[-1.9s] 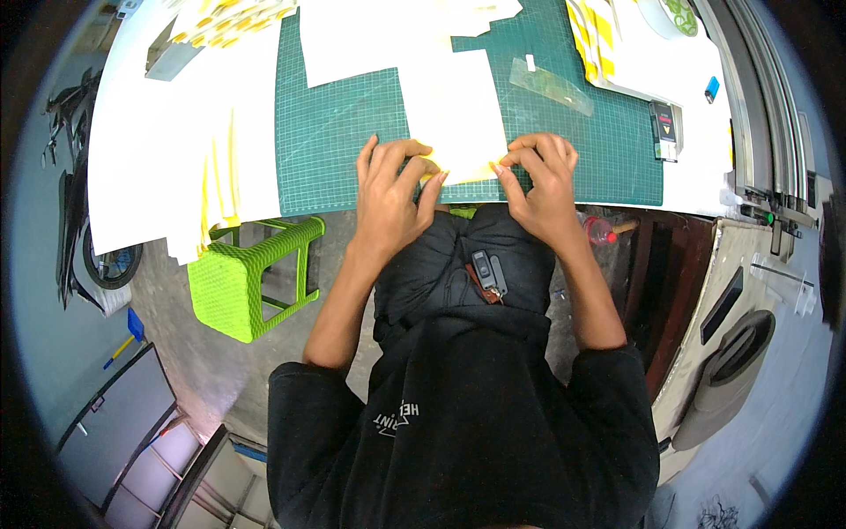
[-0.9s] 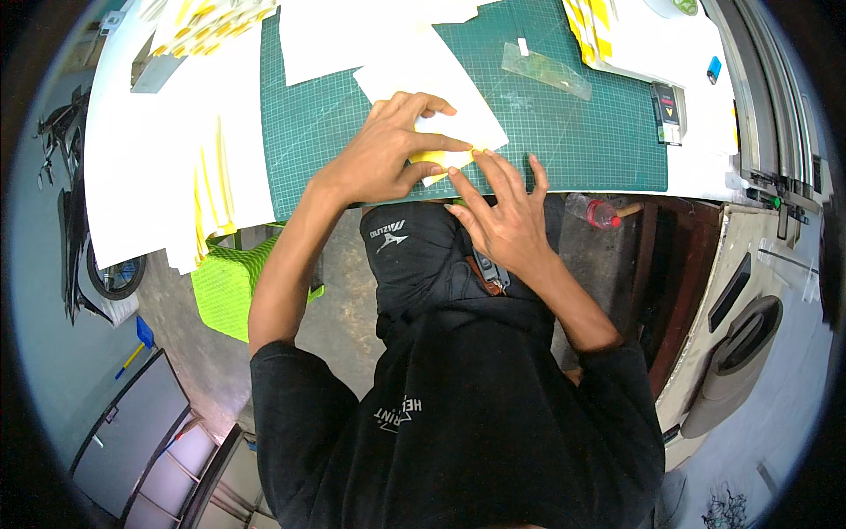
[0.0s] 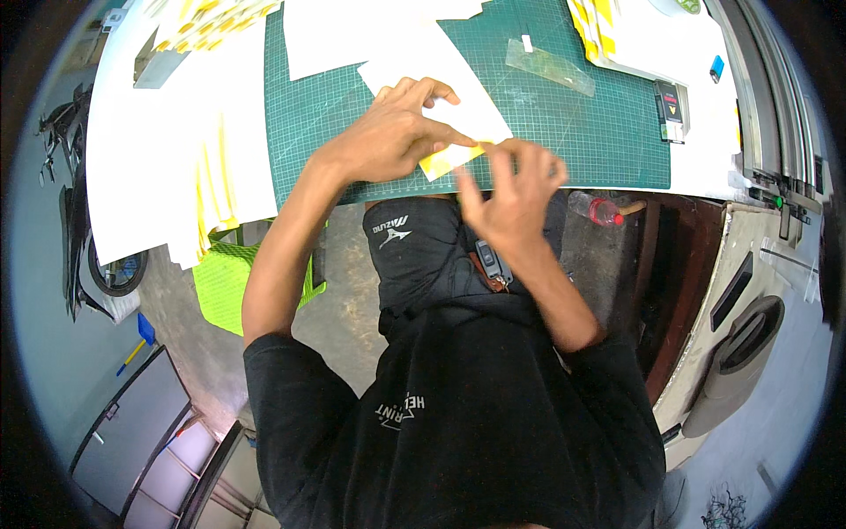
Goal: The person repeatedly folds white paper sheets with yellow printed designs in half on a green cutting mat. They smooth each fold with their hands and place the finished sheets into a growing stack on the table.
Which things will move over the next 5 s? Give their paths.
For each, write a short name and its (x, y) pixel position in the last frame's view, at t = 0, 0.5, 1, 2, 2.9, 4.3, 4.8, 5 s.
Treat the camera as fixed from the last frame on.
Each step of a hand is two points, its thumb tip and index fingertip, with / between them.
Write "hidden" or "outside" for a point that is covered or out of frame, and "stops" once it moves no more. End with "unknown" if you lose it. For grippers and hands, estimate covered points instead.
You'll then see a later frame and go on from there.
white paper bag with yellow print: (436, 95) (440, 120) (251, 146) (175, 194) stops
white paper bag with yellow print: (346, 26) (346, 26) (345, 14) (407, 156) (457, 165) (443, 104) (446, 109) (437, 99)
left hand: (438, 151)/(467, 143) (472, 200)/(463, 167) (209, 234)/(200, 216) (346, 158)/(343, 134) (381, 163)/(383, 134) (392, 115)/(369, 81) (406, 149)/(361, 91) (388, 132)/(338, 92)
right hand: (461, 171)/(482, 145) (535, 178)/(560, 163) (432, 30)/(449, 34) (520, 144)/(512, 148) (554, 180)/(517, 149) (493, 148)/(522, 106) (504, 143)/(531, 85) (504, 129)/(534, 79)

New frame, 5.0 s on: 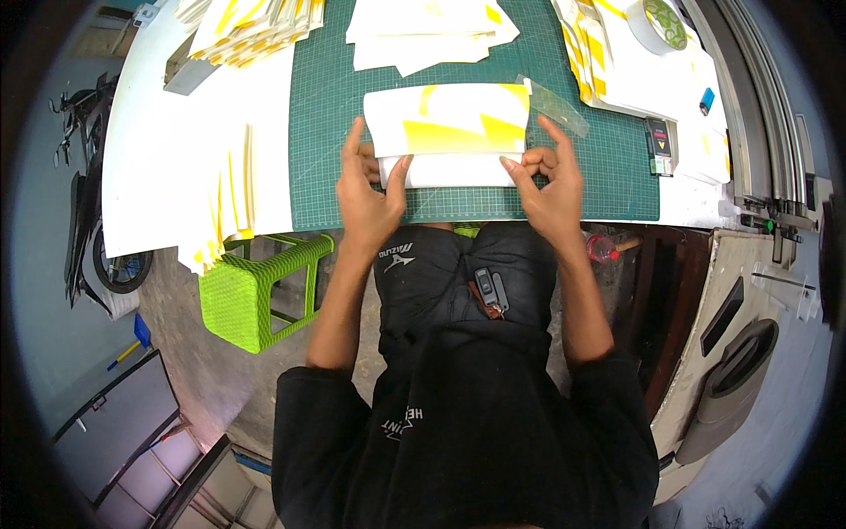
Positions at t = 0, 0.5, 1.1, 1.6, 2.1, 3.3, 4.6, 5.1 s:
left hand: (401, 163)/(360, 122) (473, 209)/(479, 168) (464, 208)/(474, 169) (466, 209)/(474, 171) (465, 208)/(473, 168) (465, 207)/(475, 168) (467, 208)/(478, 168) (394, 207)/(389, 168)
right hand: (505, 165)/(535, 120) (504, 209)/(521, 183) (476, 220)/(496, 188) (475, 222)/(497, 190) (478, 222)/(497, 191) (476, 225)/(498, 197) (478, 219)/(481, 192) (484, 212)/(486, 192)

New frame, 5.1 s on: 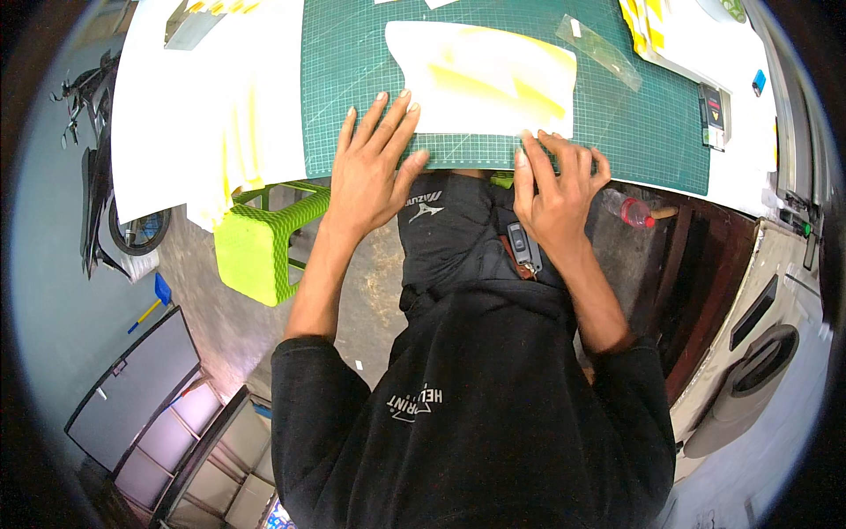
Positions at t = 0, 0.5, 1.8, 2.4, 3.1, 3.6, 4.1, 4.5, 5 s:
left hand: (420, 151)/(415, 109) (416, 123)/(425, 97) (438, 135)/(482, 108) (482, 125)/(514, 82) (477, 128)/(539, 70) (450, 134)/(504, 39) (440, 117)/(441, 7) (499, 109)/(493, 45) (466, 140)/(470, 107)
right hand: (522, 161)/(526, 140) (454, 135)/(474, 137) (598, 1)/outside outside (539, 107)/(535, 29) (544, 113)/(541, 16) (547, 109)/(542, 13) (529, 112)/(522, 50) (524, 139)/(518, 111)

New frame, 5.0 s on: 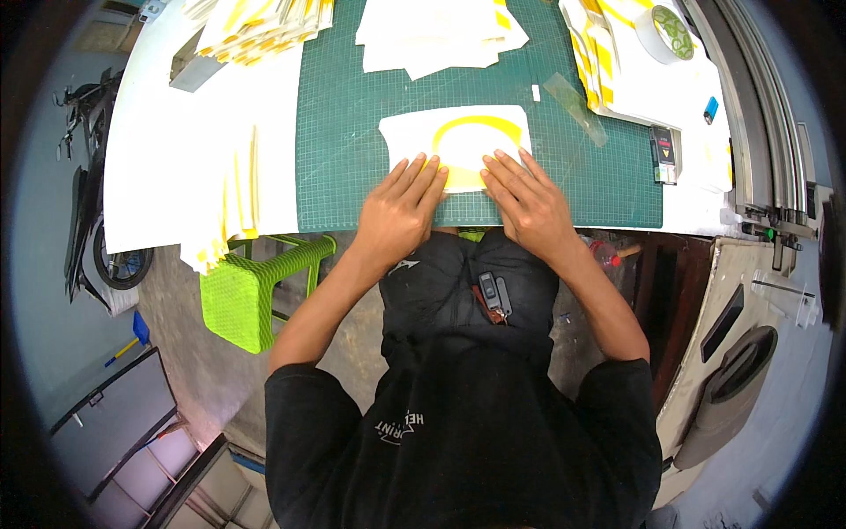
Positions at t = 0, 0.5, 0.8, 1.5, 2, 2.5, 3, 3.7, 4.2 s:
left hand: (440, 200)/(444, 170) (446, 224)/(441, 176) (446, 225)/(441, 178) (505, 247)/(481, 177) (507, 251)/(485, 181) (506, 253)/(483, 189) (510, 252)/(486, 183) (450, 188)/(432, 144) (443, 189)/(408, 120)
right hand: (491, 197)/(486, 172) (486, 219)/(485, 175) (484, 223)/(487, 177) (500, 213)/(495, 173) (461, 129)/(464, 119) (418, 153)/(420, 139) (422, 123)/(433, 109) (422, 119)/(443, 102) (412, 157)/(418, 121)

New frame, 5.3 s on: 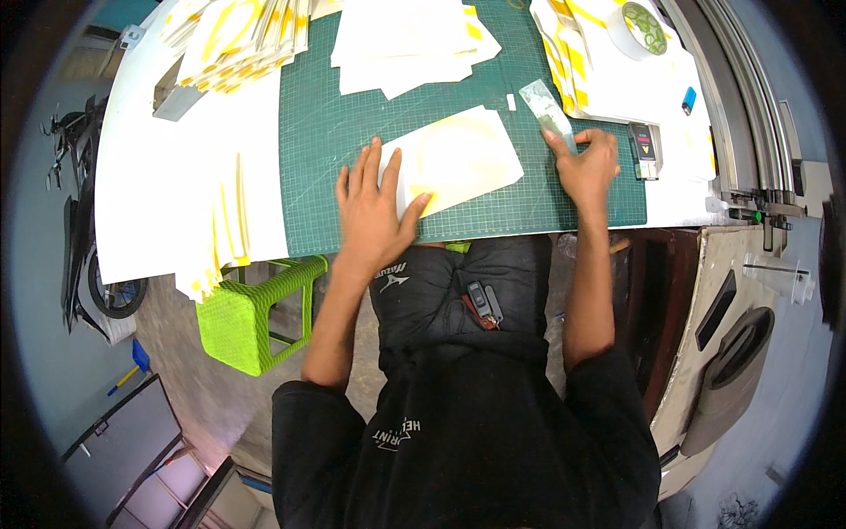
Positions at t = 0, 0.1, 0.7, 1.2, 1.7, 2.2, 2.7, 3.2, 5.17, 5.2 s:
white paper bag with yellow print: (447, 163) (447, 165) (452, 164) (448, 164) (442, 177) (435, 212) (425, 192) (423, 186) hidden hidden
clear plastic ruler: (549, 116) (552, 120) (460, 171) (524, 179) (579, 160) (580, 163) (580, 163) (580, 163) (498, 148) (498, 151)
left hand: (428, 203)/(388, 148) (419, 206)/(383, 149) (428, 212)/(375, 141) (425, 214)/(371, 144) (481, 195)/(459, 141) (460, 227)/(458, 183) (458, 205)/(453, 160) (464, 196)/(467, 153) unknown
right hand: (549, 137)/(576, 139) (552, 147)/(571, 148) (452, 184)/(453, 180) (498, 207)/(503, 206) (555, 198)/(566, 197) (495, 242)/(516, 228) (484, 197)/(497, 180) (483, 209)/(489, 189) (487, 156)/(495, 137) (489, 164)/(497, 145)

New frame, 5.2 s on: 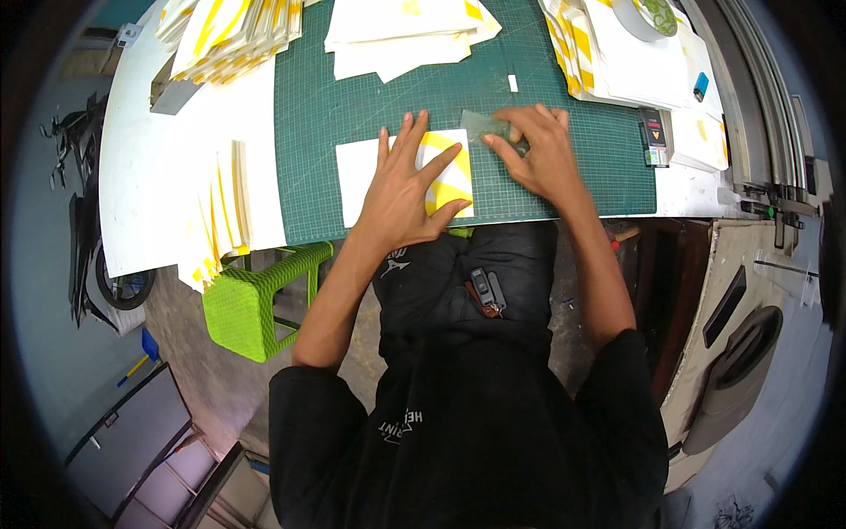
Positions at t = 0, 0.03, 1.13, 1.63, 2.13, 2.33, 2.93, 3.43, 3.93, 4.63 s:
white paper bag with yellow print: hidden hidden (400, 172) (194, 218) (183, 231) stops
white paper bag with yellow print: (400, 17) (400, 17) (400, 17) (400, 17) outside (396, 0) (371, 161) (382, 166) (414, 173) (432, 190)
clear plastic ruler: (500, 131) (500, 134) (532, 158) stops
right hand: (490, 139)/(498, 120) (492, 147)/(500, 128) (464, 204)/(467, 190) (413, 246)/(419, 213) (447, 38)/(443, 28) (448, 42)/(447, 39) (447, 185)/(461, 149) (487, 158)/(483, 151) (486, 187)/(472, 160) (520, 169)/(472, 161)

